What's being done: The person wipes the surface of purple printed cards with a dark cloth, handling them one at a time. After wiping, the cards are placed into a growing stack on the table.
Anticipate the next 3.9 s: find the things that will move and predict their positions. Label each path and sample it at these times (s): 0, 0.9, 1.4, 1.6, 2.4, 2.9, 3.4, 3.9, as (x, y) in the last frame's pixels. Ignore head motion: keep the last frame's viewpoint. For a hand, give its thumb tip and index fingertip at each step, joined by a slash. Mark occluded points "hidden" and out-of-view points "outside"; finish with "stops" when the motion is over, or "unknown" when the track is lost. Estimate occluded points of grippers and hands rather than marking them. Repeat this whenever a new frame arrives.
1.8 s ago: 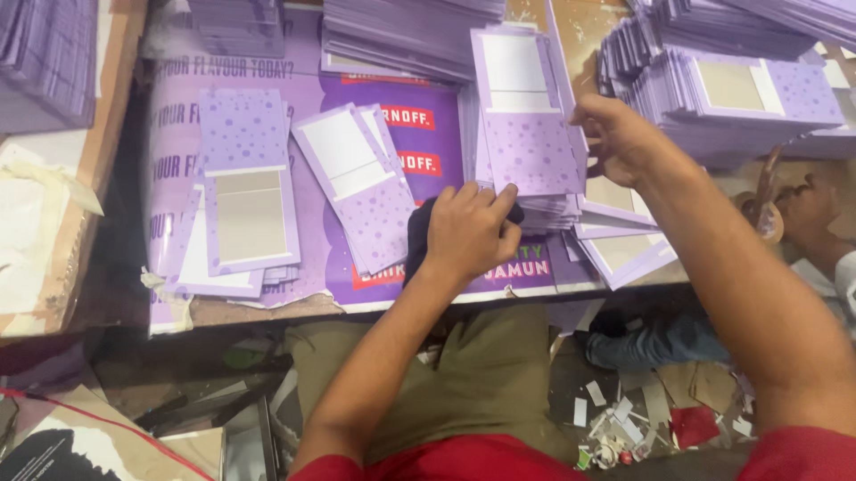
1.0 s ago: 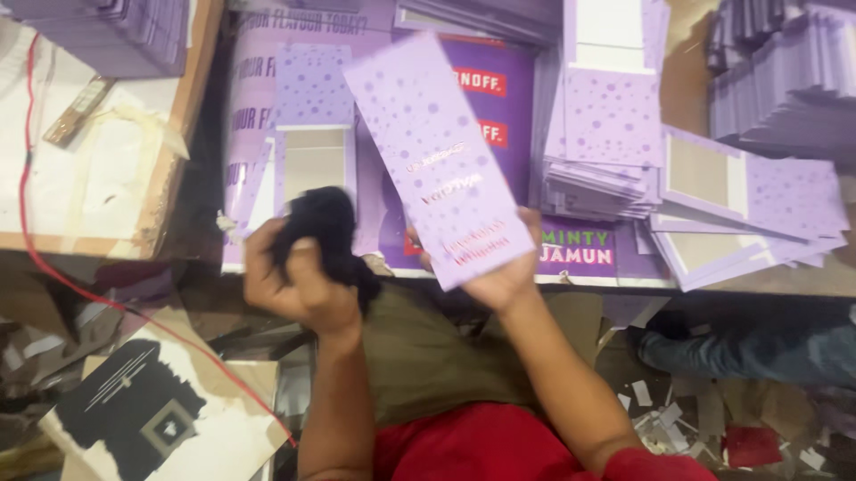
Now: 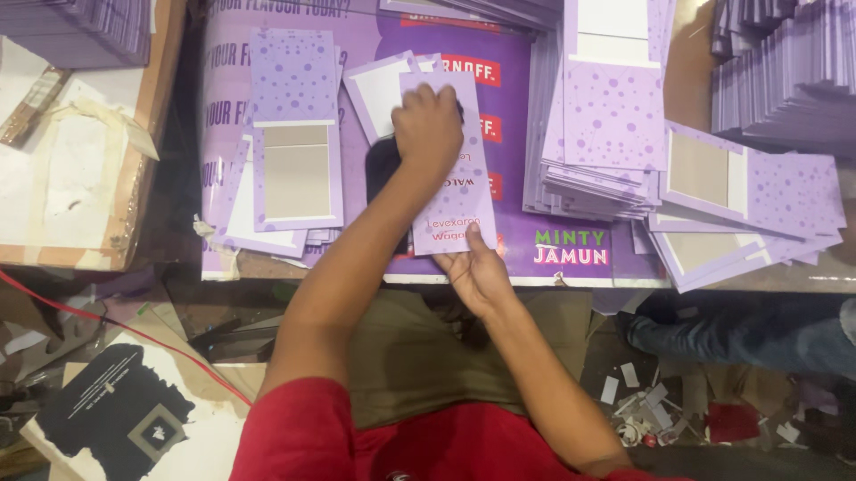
dark cloth: (385, 163) (418, 300) (393, 217) (437, 154) (416, 284) (436, 243) (395, 262) (380, 272)
purple dotted card with white panel: (447, 163) (450, 165) (399, 154) (413, 154) (425, 155) (425, 157) (383, 125) (383, 125)
purple dotted card with white panel: (613, 69) (613, 69) (613, 69) (613, 69) (613, 69) (613, 69) (613, 69) (610, 87)
left hand: (447, 113)/(442, 104) (454, 342)/(454, 343) (389, 168)/(391, 169) (451, 161)/(442, 143) (431, 263)/(421, 267) (440, 245)/(439, 236) (382, 222)/(402, 228) (428, 235)/(377, 209)
right hand: (474, 224)/(452, 213) (494, 224)/(473, 202) (403, 260)/(454, 185) (400, 258)/(483, 197) (424, 230)/(474, 185) (438, 247)/(492, 194) (482, 234)/(502, 217) (546, 146)/(640, 72)

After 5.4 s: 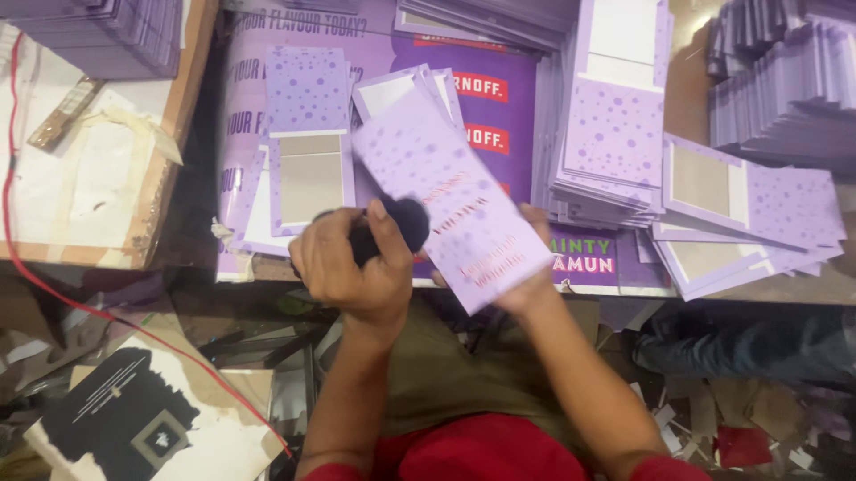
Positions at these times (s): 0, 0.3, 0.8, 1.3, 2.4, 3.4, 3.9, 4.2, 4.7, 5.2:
dark cloth: (388, 230) (421, 221) (413, 261) (435, 151) (416, 278) (396, 237) (386, 218) (377, 168) (429, 211) (357, 290)
purple dotted card with white panel: (452, 198) (417, 196) (419, 177) (437, 168) (437, 178) (453, 260) (431, 208) (436, 202) (432, 207) (493, 300)
left hand: (374, 202)/(361, 215) (436, 198)/(416, 193) (500, 239)/(494, 225) (463, 136)/(447, 124) (428, 266)/(418, 262) (377, 275)/(362, 238) (473, 180)/(461, 153) (445, 117)/(434, 98) (446, 206)/(430, 210) (394, 284)/(379, 260)
right hand: (530, 206)/(455, 198) (533, 229)/(470, 219) (510, 225)/(481, 217) (508, 226)/(479, 217) (512, 233)/(485, 224) (521, 320)/(504, 294) (467, 267)/(461, 251) (468, 263)/(461, 250) (467, 266)/(461, 252) (576, 316)/(575, 292)

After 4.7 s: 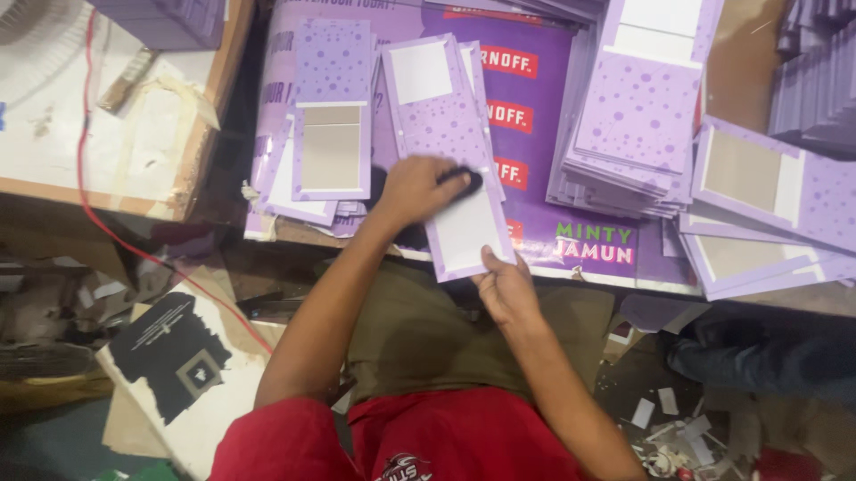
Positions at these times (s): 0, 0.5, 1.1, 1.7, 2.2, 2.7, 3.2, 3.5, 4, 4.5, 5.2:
dark cloth: (448, 187) (356, 255) (410, 240) (408, 233) (421, 229) (418, 233) (639, 198) (639, 183) (631, 186) (561, 219) (400, 263)
purple dotted card with white panel: (455, 184) (500, 277) (444, 94) (430, 85) stops
purple dotted card with white panel: (646, 67) (646, 67) (646, 67) (646, 67) (639, 40) (638, 38) (673, 11) (689, 17) (680, 17) outside (444, 167)
purple dotted card with grey panel: hidden hidden hidden hidden hidden hidden hidden hidden (622, 47) (634, 64) (622, 57)
left hand: (465, 183)/(450, 187) (391, 253)/(382, 228) (407, 203)/(416, 200) (422, 204)/(387, 177) (424, 209)/(395, 194) (418, 211)/(383, 185) (671, 183)/(675, 105) (671, 161)/(672, 121) (635, 162)/(624, 136) (599, 173)/(601, 128) (408, 191)/(415, 189)
right hand: (485, 248)/(482, 234) (591, 311)/(595, 287) (691, 97)/(741, 55) (567, 141)/(653, 46) (573, 120)/(656, 55) (635, 103)/(661, 71) (673, 87)/(679, 76) (671, 102)/(676, 88) (666, 103)/(664, 96) outside/(839, 48) (524, 248)/(509, 216)

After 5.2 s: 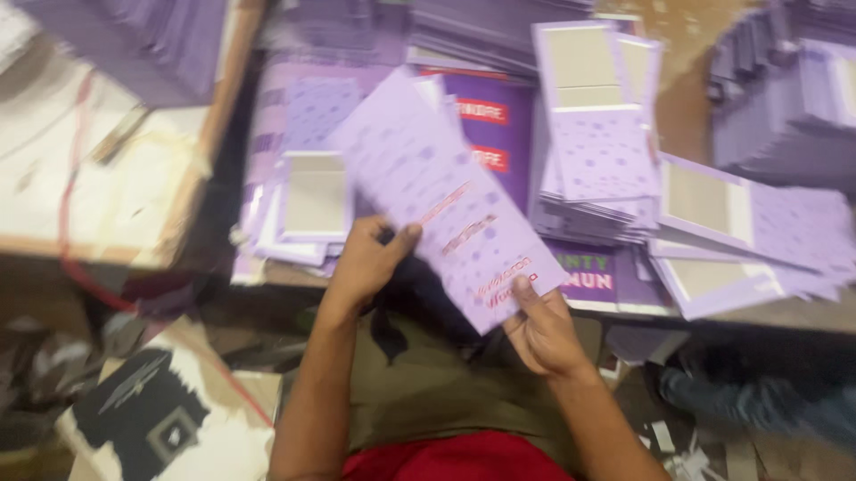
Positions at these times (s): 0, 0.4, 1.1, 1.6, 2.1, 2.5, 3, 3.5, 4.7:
dark cloth: (408, 294) (434, 205) (429, 213) (417, 133) (447, 192) (416, 203) (465, 194) (468, 182) (457, 256)
purple dotted card with white panel: (448, 200) (416, 168) (424, 163) (432, 166) (425, 167) (430, 169) (432, 163) (433, 168) (430, 174)
left hand: (412, 226)/(417, 225) (455, 235)/(448, 198) (444, 204)/(431, 197) (430, 136)/(407, 104) (457, 210)/(447, 196) (451, 159)/(444, 149) (481, 219)/(465, 179) (446, 205)/(468, 185) (454, 249)/(464, 248)
right hand: (524, 270)/(505, 243) (451, 233)/(446, 208) (456, 228)/(448, 217) (457, 230)/(454, 213) (466, 231)/(454, 223) (469, 226)/(458, 218) (465, 229)/(454, 218) (469, 237)/(453, 226) (517, 232)/(490, 248)

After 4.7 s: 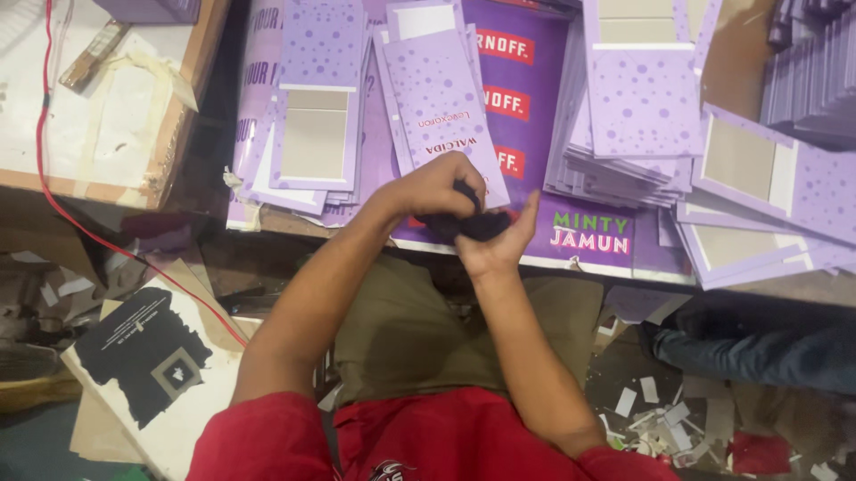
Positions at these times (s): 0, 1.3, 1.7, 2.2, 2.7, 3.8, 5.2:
dark cloth: (465, 220) (475, 135) (437, 200) (422, 179) (436, 176) (614, 240) (576, 267)
purple dotted card with white panel: (444, 127) (439, 104) (440, 101) (451, 110) (463, 98) stops
purple dotted card with grey panel: (642, 53) (642, 53) (642, 53) (642, 53) (640, 62) (781, 118) (697, 138)
left hand: (463, 213)/(474, 213) (470, 154)/(478, 125) (442, 196)/(454, 202) (407, 161)/(415, 154) (427, 154)/(436, 157) (638, 243)/(655, 212) (593, 286)/(589, 268)
right hand: (534, 200)/(502, 214) (429, 213)/(530, 160) (430, 212)/(516, 161) (433, 210)/(489, 177) (583, 128)/(701, 74) (803, 181)/(725, 92) (634, 234)/(627, 171)

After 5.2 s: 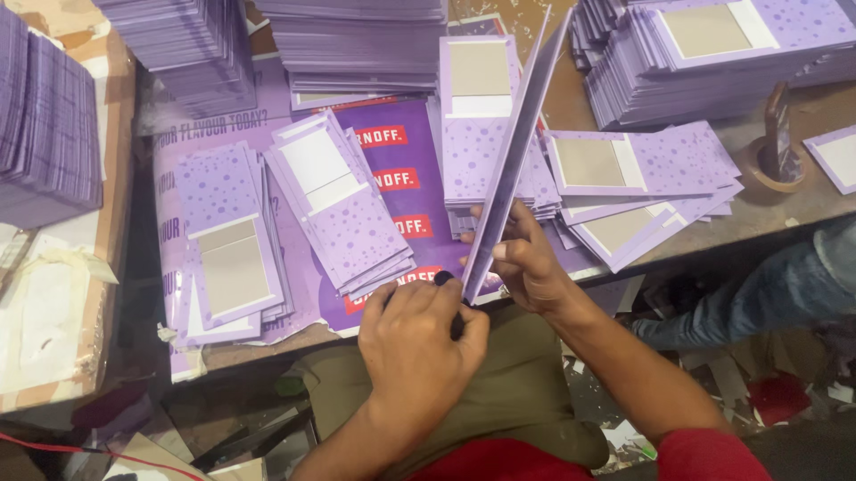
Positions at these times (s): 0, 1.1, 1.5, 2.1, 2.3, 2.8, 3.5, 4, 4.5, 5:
dark cloth: (448, 294) (416, 287) (340, 326) (353, 252) (395, 248) (327, 150) (362, 185) (395, 213) (386, 244) (379, 272)
purple dotted card with grey panel: (519, 160) (500, 206) (381, 272) (351, 207) (344, 210) (356, 211) (338, 207) (338, 204) (339, 202) (337, 213)
purple dotted card with grey panel: (506, 154) (492, 131) stops
left hand: (465, 305)/(459, 291) (410, 247)/(417, 253) (326, 281)/(340, 272) (350, 239)/(334, 231) (396, 231)/(385, 229) (324, 128)/(312, 129) (374, 191)/(362, 181) (397, 224)/(394, 210) (389, 230)/(386, 233) (379, 272)/(368, 270)
right hand: (501, 249)/(486, 201) (626, 263)/(505, 231) (459, 255)/(383, 271) (403, 248)/(384, 241) (405, 246)/(386, 243) (401, 246)/(386, 246) (406, 243)/(386, 234) (406, 237)/(393, 226) (422, 231)/(396, 230) (426, 239)/(404, 239)

